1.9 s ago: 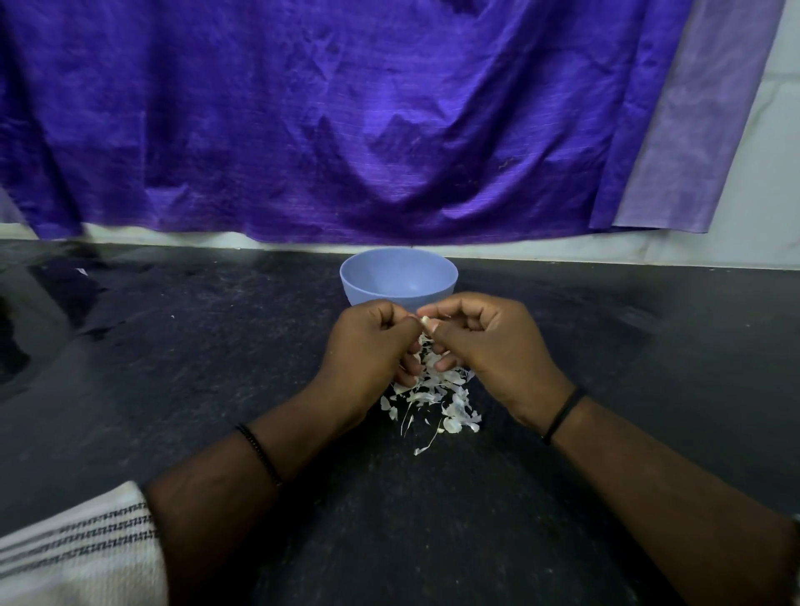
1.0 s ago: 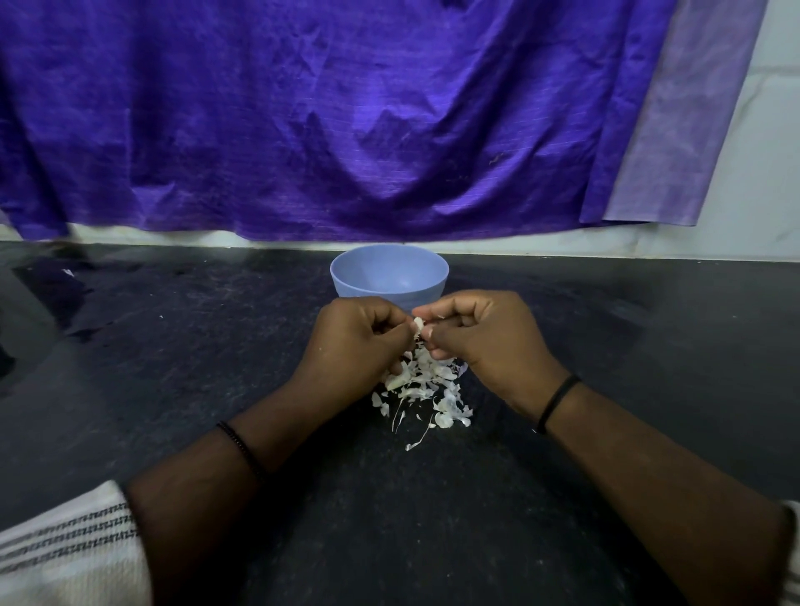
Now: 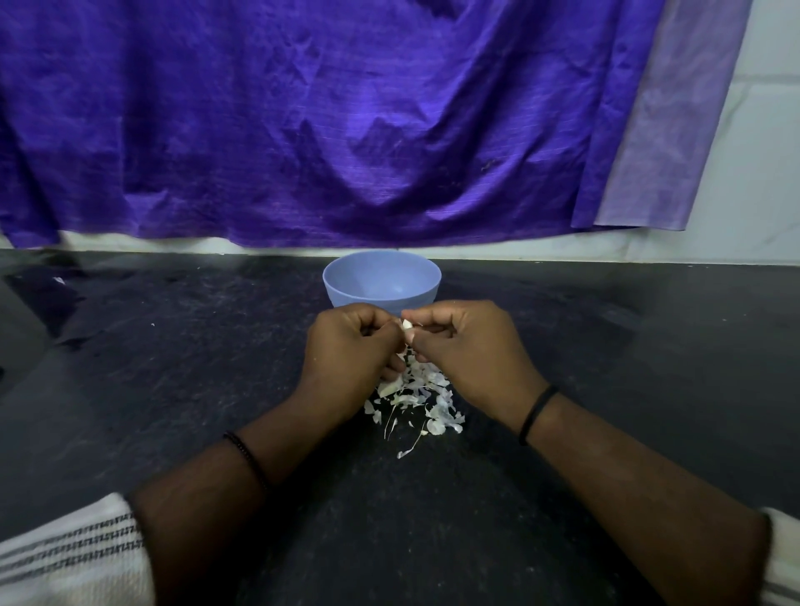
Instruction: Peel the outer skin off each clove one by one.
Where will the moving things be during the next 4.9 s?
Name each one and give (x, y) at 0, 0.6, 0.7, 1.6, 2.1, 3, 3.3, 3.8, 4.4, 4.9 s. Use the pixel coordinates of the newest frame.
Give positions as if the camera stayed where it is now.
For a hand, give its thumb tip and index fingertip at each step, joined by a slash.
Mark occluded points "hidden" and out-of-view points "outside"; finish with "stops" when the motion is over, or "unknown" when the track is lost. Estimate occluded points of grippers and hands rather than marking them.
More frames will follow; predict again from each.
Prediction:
left hand: (391, 328)/(401, 340) (394, 326)/(405, 339) (398, 325)/(407, 337) (398, 343)/(405, 348) (396, 343)/(403, 349) (395, 338)/(402, 348) (393, 339)/(402, 347) (400, 333)/(406, 343) (410, 324)/(415, 333) (400, 324)/(406, 342)
right hand: (408, 331)/(404, 312) (410, 325)/(401, 315) (414, 328)/(405, 315) (417, 334)/(400, 336) (418, 336)/(402, 348) (414, 332)/(393, 339) (414, 330)/(396, 343) (416, 327)/(402, 339) (416, 322)/(418, 323) (409, 328)/(414, 338)

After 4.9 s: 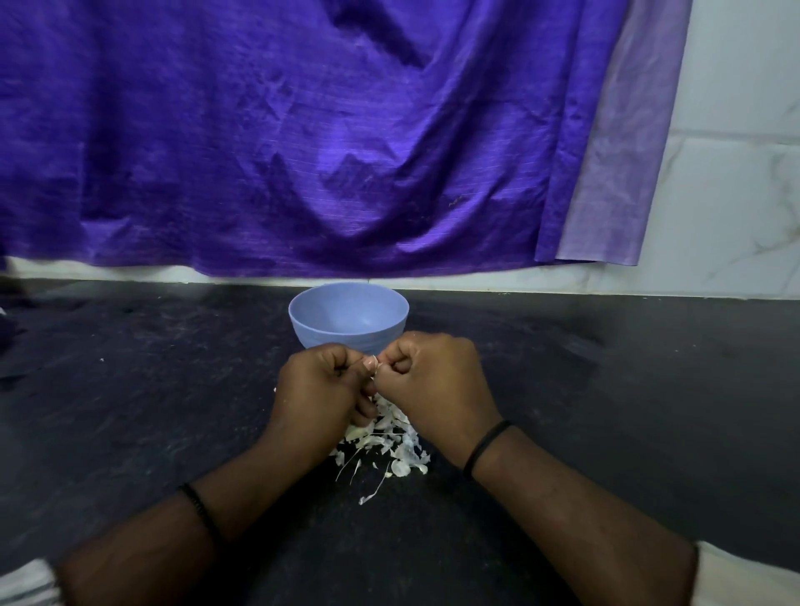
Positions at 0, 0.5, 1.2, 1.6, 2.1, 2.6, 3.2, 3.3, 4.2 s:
small garlic clove: (375, 364) (374, 360) (373, 350) (380, 354) (381, 361) (376, 360) (379, 350) (382, 354) (361, 343)
left hand: (367, 360)/(373, 378) (367, 357)/(375, 373) (362, 351)/(376, 351) (369, 358)/(381, 358) (372, 360)/(379, 365) (363, 360)/(369, 364) (367, 347)/(375, 354) (368, 353)/(374, 356) (356, 343)/(351, 377)
right hand: (376, 363)/(381, 374) (379, 359)/(381, 366) (391, 362)/(380, 373) (386, 355)/(388, 354) (382, 358)/(382, 354) (379, 358)/(374, 353) (385, 353)/(387, 348) (386, 356)/(386, 351) (390, 347)/(392, 346)

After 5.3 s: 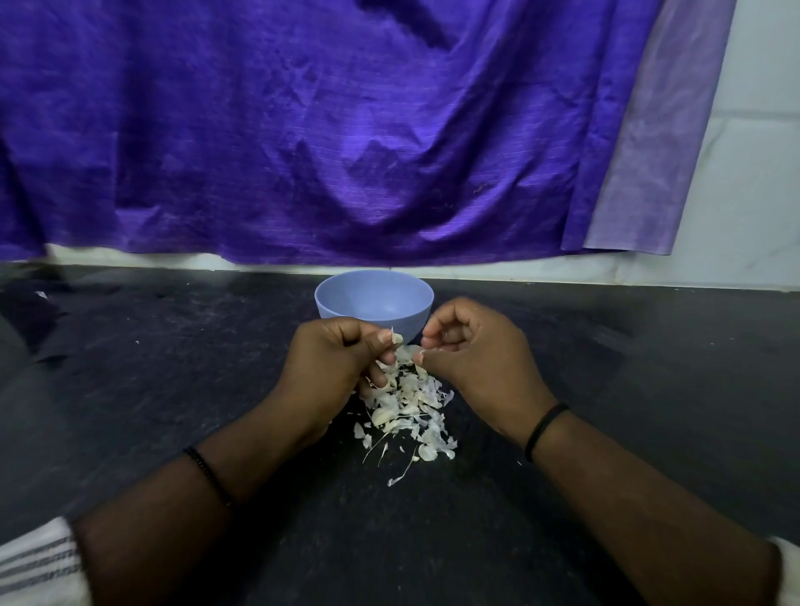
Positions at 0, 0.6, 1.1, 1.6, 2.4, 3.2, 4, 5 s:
small garlic clove: (396, 339) (407, 344) (416, 350) (404, 345) (407, 347) (405, 348) stops
left hand: (384, 333)/(389, 350) (396, 347)/(400, 368) (378, 329)/(364, 370) (394, 345)/(400, 342) (388, 354)/(400, 354) (398, 347)/(405, 356) (395, 346)/(402, 353) (393, 339)/(399, 344)
right hand: (412, 356)/(424, 345) (411, 343)/(409, 345) (423, 354)/(406, 343) (412, 346)/(412, 341) (418, 343)/(413, 338) (402, 344)/(412, 361) (400, 347)/(408, 360) (417, 341)/(416, 347)

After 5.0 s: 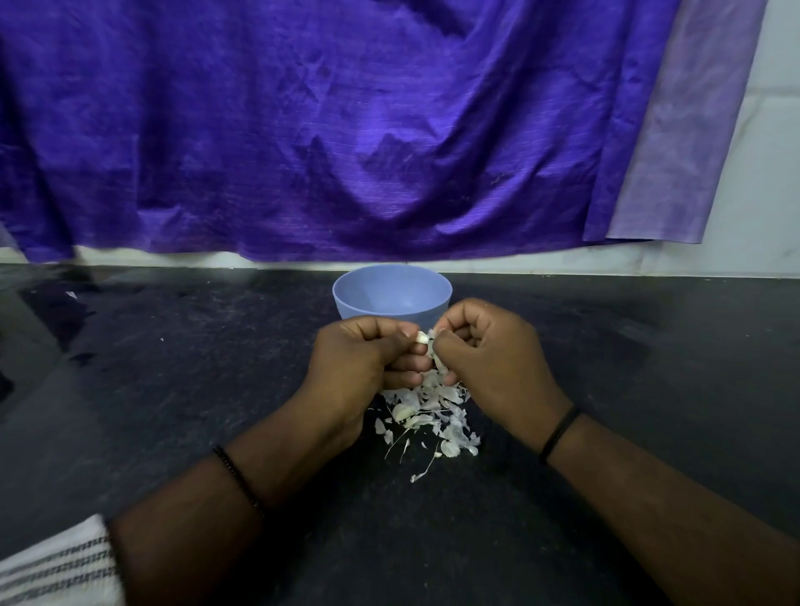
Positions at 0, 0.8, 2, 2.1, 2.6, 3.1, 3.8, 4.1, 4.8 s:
left hand: (413, 334)/(419, 339) (417, 335)/(423, 333) (409, 341)/(416, 343) (409, 344)/(417, 347) (410, 340)/(421, 340) (419, 353)/(425, 352) (405, 326)/(413, 330) (408, 333)/(410, 333) (409, 343)/(408, 337)
right hand: (437, 336)/(437, 342) (424, 336)/(428, 350) (424, 346)/(433, 352) (425, 351)/(432, 355) (440, 340)/(430, 348) (428, 356)/(430, 361) (421, 359)/(444, 362) (424, 347)/(440, 339) (435, 327)/(438, 343)

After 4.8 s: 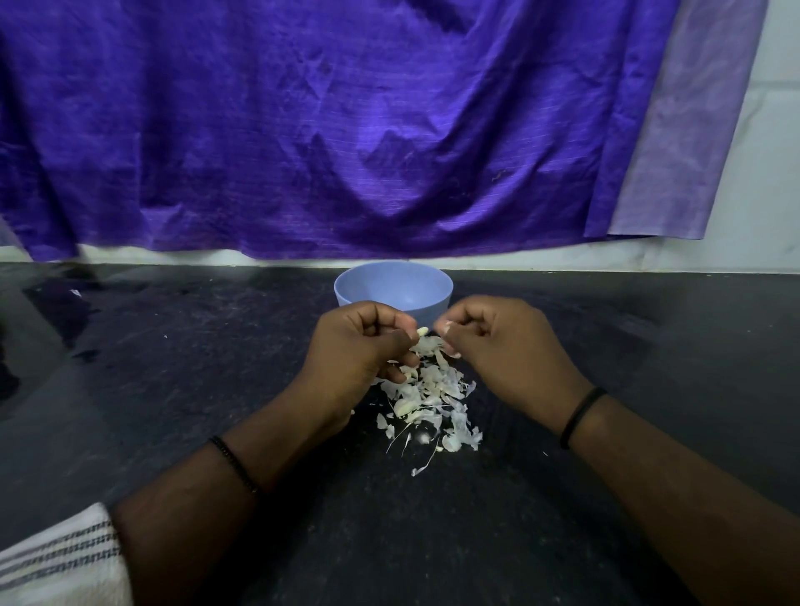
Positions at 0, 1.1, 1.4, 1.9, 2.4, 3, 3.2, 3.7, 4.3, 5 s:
small garlic clove: (421, 331) (408, 269) hidden hidden hidden hidden hidden hidden hidden hidden
small garlic clove: (405, 406) (405, 406) (405, 406) (405, 406) (408, 406) (418, 334) (419, 335) (417, 342) stops
left hand: (410, 338)/(409, 332) (369, 330)/(392, 316) (392, 306)/(386, 329) (378, 345)/(391, 329) (387, 339)/(390, 349) (415, 334)/(413, 337) (415, 338)/(416, 351) (406, 347)/(399, 361) (409, 331)/(408, 347) (404, 338)/(398, 352)
right hand: (436, 323)/(439, 339) (412, 257)/(407, 262) (415, 242)/(426, 262) (412, 374)/(413, 380) (402, 405)/(401, 402) (422, 338)/(420, 335) (420, 334)/(420, 338) (420, 336)/(415, 342) (424, 349)/(429, 339) (433, 342)/(428, 349)

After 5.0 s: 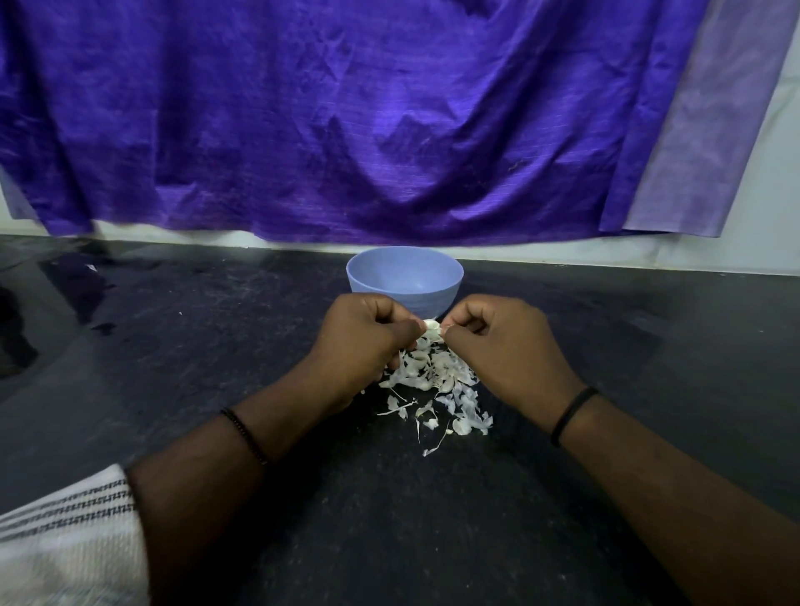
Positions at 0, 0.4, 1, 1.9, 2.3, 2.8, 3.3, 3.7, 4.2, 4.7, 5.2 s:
small garlic clove: (431, 327) (429, 327) (430, 324) (419, 310) (424, 318) (437, 317) (429, 313) (430, 316) (429, 316) (432, 309) (445, 296)
left hand: (418, 323)/(410, 337) (421, 319)/(419, 324) (418, 328)/(423, 329) (415, 306)/(418, 330) (416, 308)/(419, 337) (426, 316)/(426, 316) (422, 311)/(423, 317) (418, 318)/(418, 320) (417, 315)/(421, 323) (419, 307)/(422, 315) (418, 308)/(424, 314)
right hand: (446, 328)/(442, 335) (440, 329)/(436, 333) (438, 331)/(437, 337) (430, 344)/(434, 326) (439, 323)/(439, 315) (436, 316)/(437, 310) (429, 318)/(426, 306) (432, 320)/(428, 308) (430, 314)/(438, 297) (436, 310)/(430, 277) (449, 296)/(443, 276)

